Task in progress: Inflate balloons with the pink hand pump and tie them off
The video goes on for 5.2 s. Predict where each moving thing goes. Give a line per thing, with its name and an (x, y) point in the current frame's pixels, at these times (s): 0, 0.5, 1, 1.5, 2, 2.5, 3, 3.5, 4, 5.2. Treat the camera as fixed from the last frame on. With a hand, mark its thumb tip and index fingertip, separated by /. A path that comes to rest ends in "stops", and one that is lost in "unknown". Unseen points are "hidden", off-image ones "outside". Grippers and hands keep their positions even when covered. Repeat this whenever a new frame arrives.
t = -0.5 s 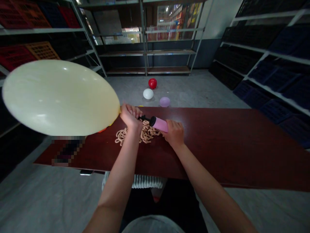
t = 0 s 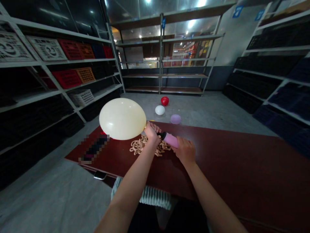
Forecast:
cream balloon: (123, 119) (97, 121) (77, 120) (128, 95) (111, 101) (68, 104) (111, 78) (126, 99) (80, 101) (133, 98)
left hand: (151, 121)/(152, 128) (135, 119)/(133, 126) (129, 108)/(131, 120) (157, 114)/(158, 124) (145, 118)/(142, 126) (122, 110)/(121, 120) (155, 101)/(156, 112) (160, 113)/(158, 121) (133, 114)/(131, 123) (161, 115)/(161, 123)
right hand: (172, 143)/(176, 139) (172, 144)/(174, 139) (171, 143)/(175, 139) (171, 141)/(177, 138) (168, 145)/(172, 137) (168, 145)/(171, 137) (172, 141)/(179, 137) (172, 141)/(178, 136) (169, 145)/(172, 137) (175, 142)/(179, 133)

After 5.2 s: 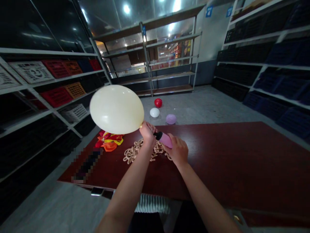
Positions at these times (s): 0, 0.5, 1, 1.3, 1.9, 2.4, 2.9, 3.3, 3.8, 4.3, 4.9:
cream balloon: (117, 109) (102, 137) (145, 123) (169, 115) (145, 114) (154, 112) (159, 114) (158, 116) (163, 115) (161, 114) (149, 103)
pink hand pump: (166, 140) (157, 149) (167, 157) stops
tan elastic tie: hidden hidden hidden hidden hidden hidden hidden (135, 135) (152, 122) (156, 129) (150, 118)
left hand: (148, 121)/(148, 129) (134, 133)/(136, 143) unknown
right hand: (166, 144)/(169, 134) (155, 152)/(152, 144) (157, 161)/(147, 153) (154, 145)/(143, 138) (151, 137)/(147, 139) (156, 138)/(153, 138) (156, 132)/(156, 133) (156, 133)/(157, 133) (158, 130)/(158, 131) (160, 131)/(159, 130) (156, 117)/(155, 118)

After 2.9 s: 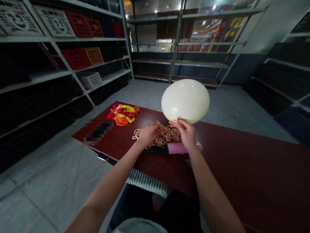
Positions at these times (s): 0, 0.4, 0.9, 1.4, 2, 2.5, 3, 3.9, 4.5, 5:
cream balloon: (186, 101) (183, 103) (189, 103) (187, 102) (180, 84) (173, 82) (177, 81) (188, 73) (197, 71) (192, 75)
tan elastic tie: hidden (151, 117) (174, 108) (177, 118) (177, 102) hidden hidden (181, 92) (177, 93) (184, 87)
left hand: (160, 132)/(160, 131) (154, 117)/(154, 120) (181, 109)/(181, 102) (183, 122)/(185, 116) (186, 101)/(190, 99) (179, 92)/(184, 88) (182, 92)/(188, 88) (182, 83)/(184, 87) (181, 83)/(180, 86) (180, 82)/(181, 86)
right hand: (176, 121)/(174, 121) (175, 121)/(175, 122) (178, 119)/(176, 120) (179, 121)/(178, 119) (183, 103)/(181, 104) (181, 91)/(173, 89) (188, 86)/(178, 90) (191, 88)/(185, 89) (177, 97)/(175, 100) (201, 83)/(194, 93)

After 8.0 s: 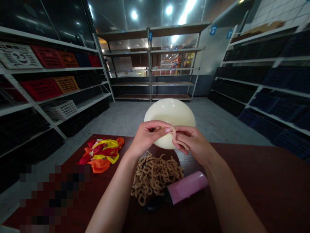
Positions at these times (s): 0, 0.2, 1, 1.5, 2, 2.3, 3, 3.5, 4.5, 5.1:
cream balloon: (170, 116) (169, 117) (168, 118) (167, 117) (173, 115) (170, 112) (165, 112) (164, 106) (168, 118) (168, 114)
tan elastic tie: (176, 138) (176, 139) (175, 137) (177, 133) (180, 130) (179, 127) (178, 126) (176, 128) (168, 136) (178, 132)
left hand: (172, 130)/(172, 130) (171, 128)/(172, 128) (173, 126)/(172, 127) (171, 122)/(165, 123) (172, 124)/(178, 121) (174, 128)/(173, 119) (174, 128)/(173, 125) (171, 126)/(171, 127) (167, 124)/(164, 126) (175, 130)/(177, 122)
right hand: (171, 135)/(172, 139) (168, 137)/(167, 139) (167, 133)/(168, 138) (169, 127)/(172, 135) (173, 125)/(172, 131) (174, 124)/(171, 127) (177, 124)/(173, 125) (178, 125)/(173, 126) (170, 130)/(165, 130) (177, 127)/(176, 131)

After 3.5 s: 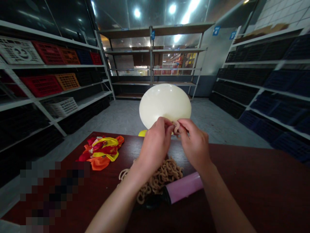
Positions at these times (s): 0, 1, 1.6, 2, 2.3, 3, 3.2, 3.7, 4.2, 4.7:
cream balloon: (165, 106) (168, 117) (170, 113) (173, 112) (169, 110) (170, 105) (167, 107) (174, 106) (170, 104) (177, 105)
tan elastic tie: (176, 127) (168, 135) (179, 131) (175, 133) (168, 133) (167, 131) (164, 132) (169, 123) (163, 133) (168, 131)
left hand: (172, 126)/(171, 126) (167, 123)/(164, 125) (175, 129)/(178, 122) (174, 123)/(173, 125) (161, 114)/(160, 121) (169, 121)/(166, 124) (164, 117)/(160, 127) (173, 128)/(175, 117) (151, 110)/(159, 120) (169, 119)/(172, 117)
right hand: (179, 125)/(174, 125) (170, 129)/(165, 129) (177, 126)/(176, 130) (175, 126)/(172, 131) (169, 127)/(169, 136) (171, 127)/(168, 133) (167, 130)/(167, 136) (175, 125)/(173, 131) (165, 132)/(164, 137) (173, 127)/(171, 132)

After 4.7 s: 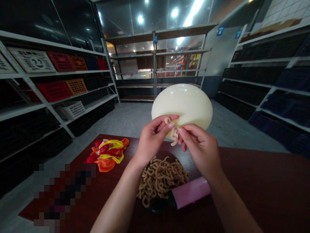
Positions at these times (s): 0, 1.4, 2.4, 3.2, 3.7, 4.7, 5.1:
cream balloon: (182, 109) (189, 101) (163, 135) stops
red uninflated balloon: hidden hidden hidden hidden (106, 161) (146, 141) (147, 141)
left hand: (174, 122)/(176, 120) (178, 130)/(182, 129) (132, 148)/(135, 142) (110, 161)/(106, 157) (119, 160)/(120, 160) (147, 141)/(150, 137) (148, 141)/(151, 137)
right hand: (179, 130)/(176, 135) (196, 162)/(191, 163) (178, 195)/(174, 181) (167, 180)/(168, 175) (172, 167)/(163, 178) (173, 165)/(165, 182) (173, 166)/(165, 184)

